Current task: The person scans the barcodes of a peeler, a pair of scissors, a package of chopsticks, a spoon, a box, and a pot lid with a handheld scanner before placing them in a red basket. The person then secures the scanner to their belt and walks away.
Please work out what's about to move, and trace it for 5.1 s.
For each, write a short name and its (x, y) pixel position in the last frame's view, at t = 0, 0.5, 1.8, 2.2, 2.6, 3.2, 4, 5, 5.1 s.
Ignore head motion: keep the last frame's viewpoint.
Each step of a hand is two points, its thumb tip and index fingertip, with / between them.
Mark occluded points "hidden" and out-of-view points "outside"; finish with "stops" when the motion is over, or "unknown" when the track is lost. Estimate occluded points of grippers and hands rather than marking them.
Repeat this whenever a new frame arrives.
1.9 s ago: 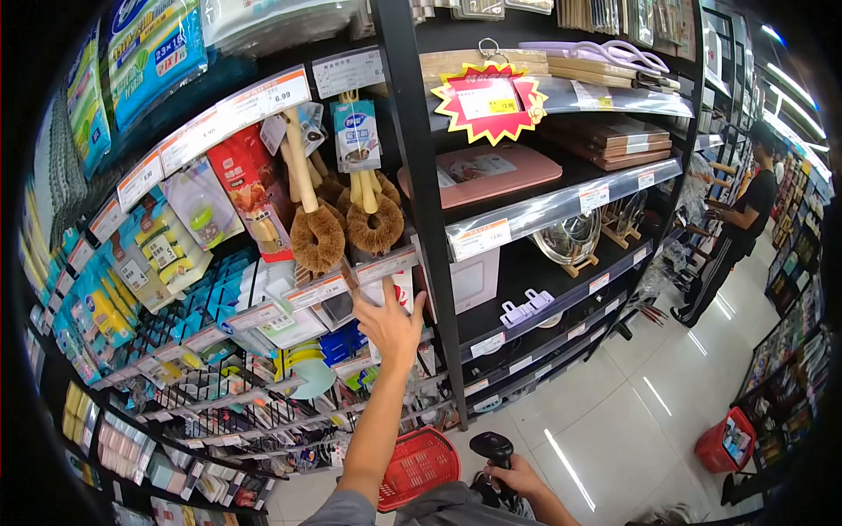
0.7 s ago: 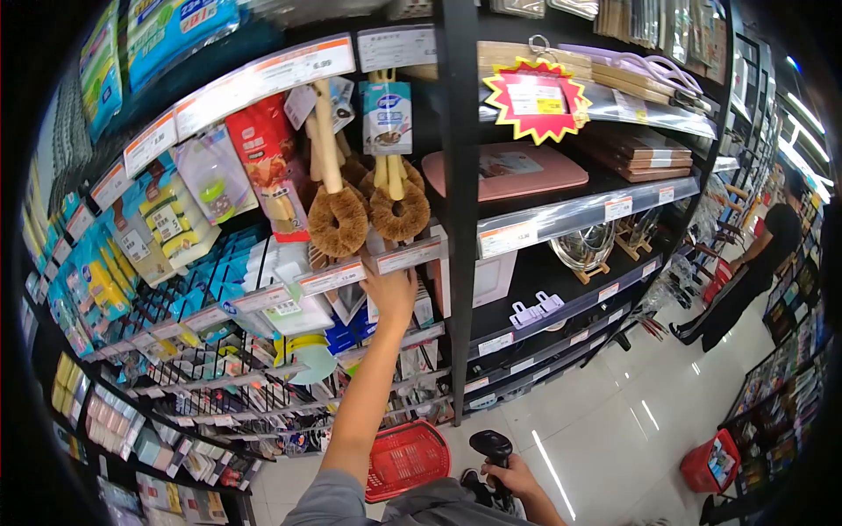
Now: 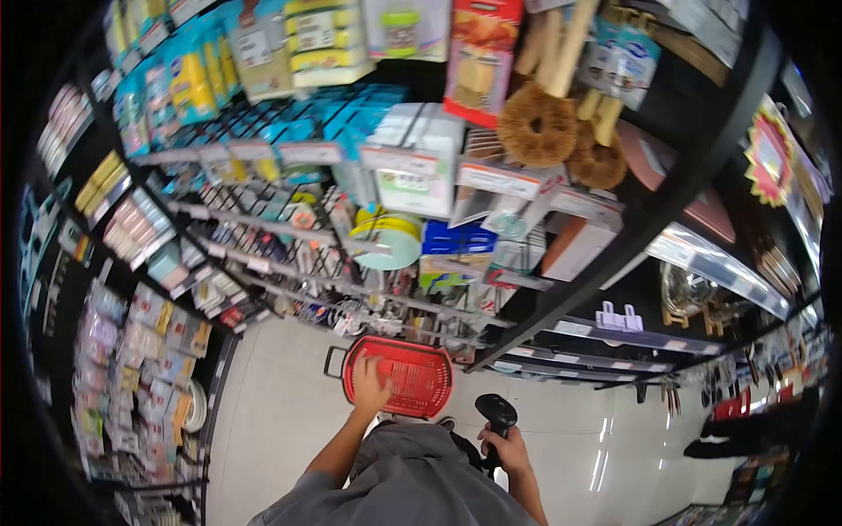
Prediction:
black handheld barcode scanner: (496, 413) (480, 423) (391, 433) (347, 367) (365, 433) (306, 411) (254, 319) (210, 291) (228, 302)
green peeler on grey card: hidden hidden hidden (252, 207) (252, 207) (252, 207) (191, 257) (202, 261) (217, 259)
left hand: (388, 376)/(381, 357) (346, 496)/(341, 498) (261, 445)/(261, 443) (236, 366)/(231, 360) (250, 238)/(236, 225) (253, 225)/(250, 219) (209, 255)/(214, 255) (210, 261)/(218, 258) (221, 263)/(224, 257)
right hand: (483, 434)/(486, 429) (476, 439)/(480, 435) (382, 443)/(392, 443) (341, 379)/(345, 378) (353, 437)/(355, 440) (297, 415)/(304, 420) (244, 332)/(248, 330) (199, 303)/(203, 306) (219, 313)/(224, 314)

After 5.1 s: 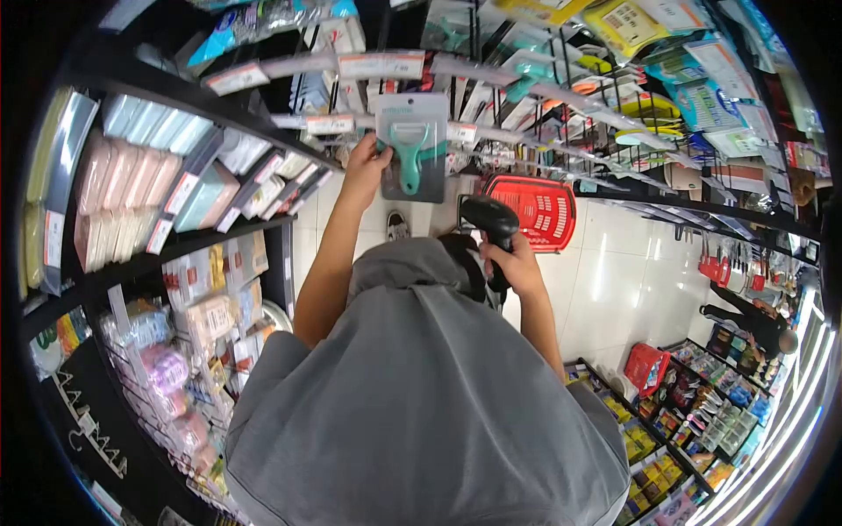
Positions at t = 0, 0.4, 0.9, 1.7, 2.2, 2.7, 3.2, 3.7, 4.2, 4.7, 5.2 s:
black handheld barcode scanner: (491, 221) (489, 243) (496, 249) (545, 258) (560, 247) (574, 252) (532, 252) (565, 244) (560, 248) (562, 248) (570, 257)
green peeler on grey card: (410, 147) (461, 104) (461, 93) (478, 45) stops
wide teal peeler on card: (529, 76) (529, 76) (529, 76) (529, 76) (532, 121) (462, 187) (464, 176) (511, 140) (530, 118) (528, 98) (531, 67)
left hand: (394, 149)/(392, 135) (431, 109)/(428, 99) (434, 91)/(428, 83) (494, 82)/(489, 64) (491, 120)/(488, 114) (466, 157)/(489, 160) (470, 149)/(500, 152) (480, 139)/(474, 129) (501, 115)/(493, 107) (501, 97)/(496, 86) (514, 102)/(498, 91)
right hand: (483, 246)/(487, 242) (484, 262)/(488, 259) (490, 268)/(492, 267) (535, 274)/(535, 272) (553, 265)/(554, 263) (570, 281)/(569, 270) (537, 285)/(534, 272) (560, 261)/(560, 259) (556, 266)/(554, 262) (558, 268)/(555, 263) (565, 273)/(562, 272)

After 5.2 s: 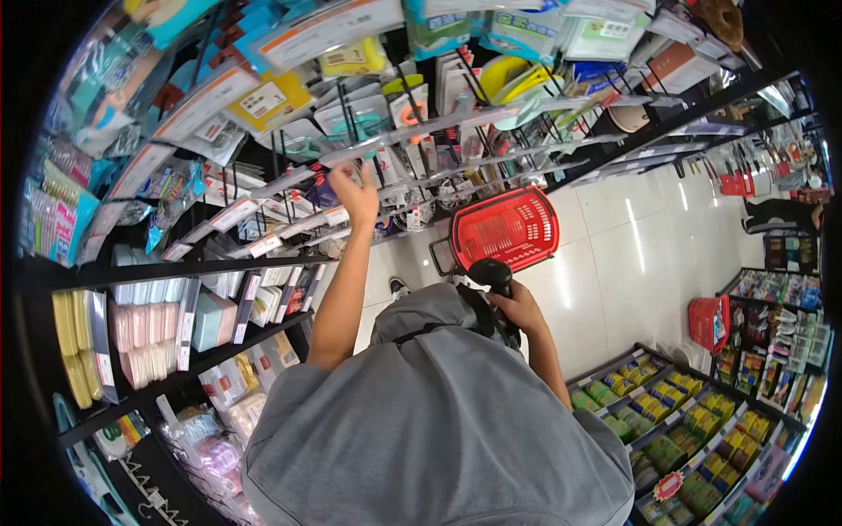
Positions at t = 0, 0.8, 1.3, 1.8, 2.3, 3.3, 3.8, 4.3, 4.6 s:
black handheld barcode scanner: (492, 276) (523, 270) (496, 278) (422, 357) (462, 342) (600, 286) (580, 270) (570, 256) (568, 259)
orange peeler on white card: (412, 114) (427, 173) (373, 274) (348, 312) (391, 314) (416, 153) (409, 112) stops
left hand: (367, 164)/(350, 163) (415, 176)/(408, 183) (367, 246)/(373, 265) (341, 283)/(353, 300) (383, 298)/(388, 301) (399, 150)/(387, 150) (397, 150)/(385, 149) (456, 114)/(441, 101) (455, 111)/(444, 110)
right hand: (489, 295)/(492, 293) (524, 290)/(526, 288) (501, 308)/(498, 296) (433, 384)/(436, 372) (466, 364)/(472, 356) (600, 304)/(600, 303) (577, 288)/(578, 287) (567, 274)/(569, 275) (564, 277)/(566, 277)

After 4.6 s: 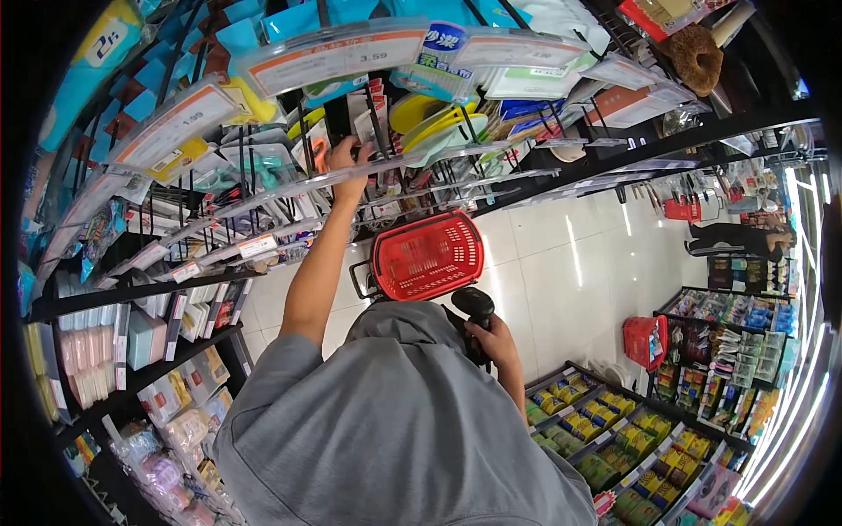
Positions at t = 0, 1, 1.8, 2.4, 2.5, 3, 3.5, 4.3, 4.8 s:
black handheld barcode scanner: (474, 305) (494, 292) (492, 307) (503, 293) stops
light blue knife on narrow card: (372, 138) (423, 227) (440, 258) (418, 250) (391, 224) (393, 193) (388, 190) (406, 202) (410, 148)
left hand: (368, 145)/(358, 143) (413, 239)/(417, 231) (433, 237)/(430, 252) (393, 248)/(395, 249) (367, 233)/(364, 232) (359, 190)/(352, 189) (355, 185)/(348, 183) (363, 200)/(356, 197) (357, 166)/(343, 160)
right hand: (468, 324)/(472, 322) (496, 313)/(495, 306) (504, 335)/(499, 323) (505, 320)/(502, 307) stops

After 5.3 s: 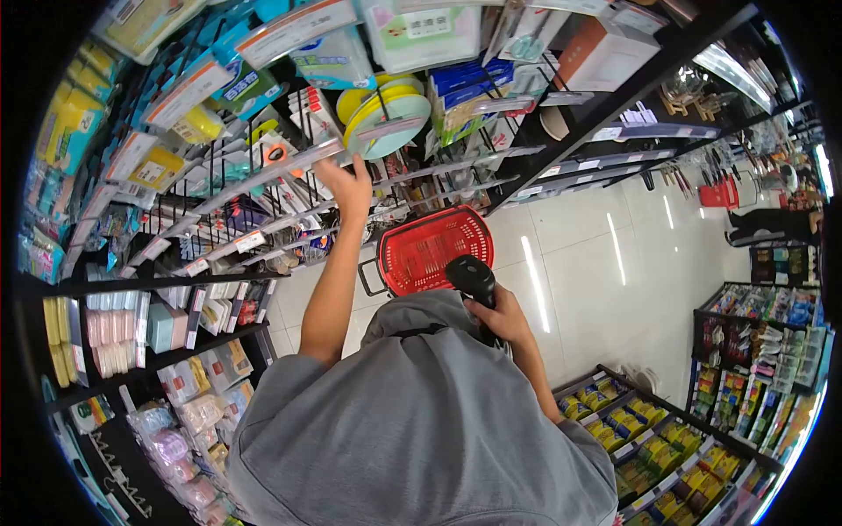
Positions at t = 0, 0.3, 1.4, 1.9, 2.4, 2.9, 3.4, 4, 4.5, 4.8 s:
black handheld barcode scanner: (471, 279) (483, 283) (521, 313) (472, 298) (547, 284) (518, 295) (568, 300) (560, 292) (539, 281) (544, 259)
blue-topped packet of wooden utensils: (466, 110) (466, 110) (410, 236) (386, 250) (436, 210) (478, 138) (480, 133) (488, 133) (484, 131) (481, 130)
left hand: (358, 154)/(331, 150) (434, 172)/(422, 162) (413, 216)/(424, 221) (415, 221)/(419, 231) (410, 217)/(411, 211) (446, 149)/(438, 152) (447, 147)/(441, 151) (455, 149)/(450, 153) (449, 146)/(446, 146) (449, 140)/(444, 140)
right hand: (468, 302)/(476, 301) (479, 306)/(484, 295) (517, 344)/(512, 323) (474, 327)/(473, 322) (536, 302)/(537, 302) (516, 314)/(516, 310) (563, 316)/(565, 315) (557, 307)/(557, 306) (535, 296)/(538, 296) (543, 274)/(544, 273)

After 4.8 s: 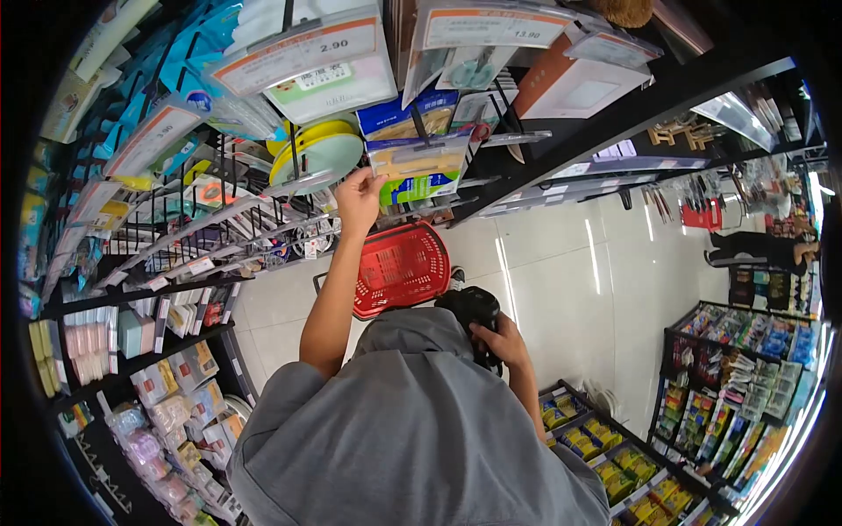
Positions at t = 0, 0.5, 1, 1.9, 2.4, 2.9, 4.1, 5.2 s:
black handheld barcode scanner: (479, 309) (510, 278) (513, 268) (536, 277) (543, 277) (527, 277) (463, 308) (512, 293)
blue-topped packet of wooden utensils: (417, 168) (418, 171) (410, 158) (410, 145) stops
red-handled scissors on card: (476, 124) (476, 124) (476, 124) (476, 124) (478, 133) (494, 173) (394, 269) (498, 167)
left hand: (383, 178)/(378, 177) (386, 191)/(385, 187) (380, 176)/(376, 174) (458, 139)/(440, 118) (452, 144)/(450, 138) (448, 184)/(445, 181) (407, 243)/(426, 249) (477, 172)/(472, 166)
right hand: (474, 326)/(478, 324) (512, 296)/(514, 291) (518, 285)/(518, 281) (536, 295)/(536, 291) (545, 295)/(543, 291) (528, 294)/(530, 292) (469, 331)/(477, 336) (512, 310)/(514, 309)

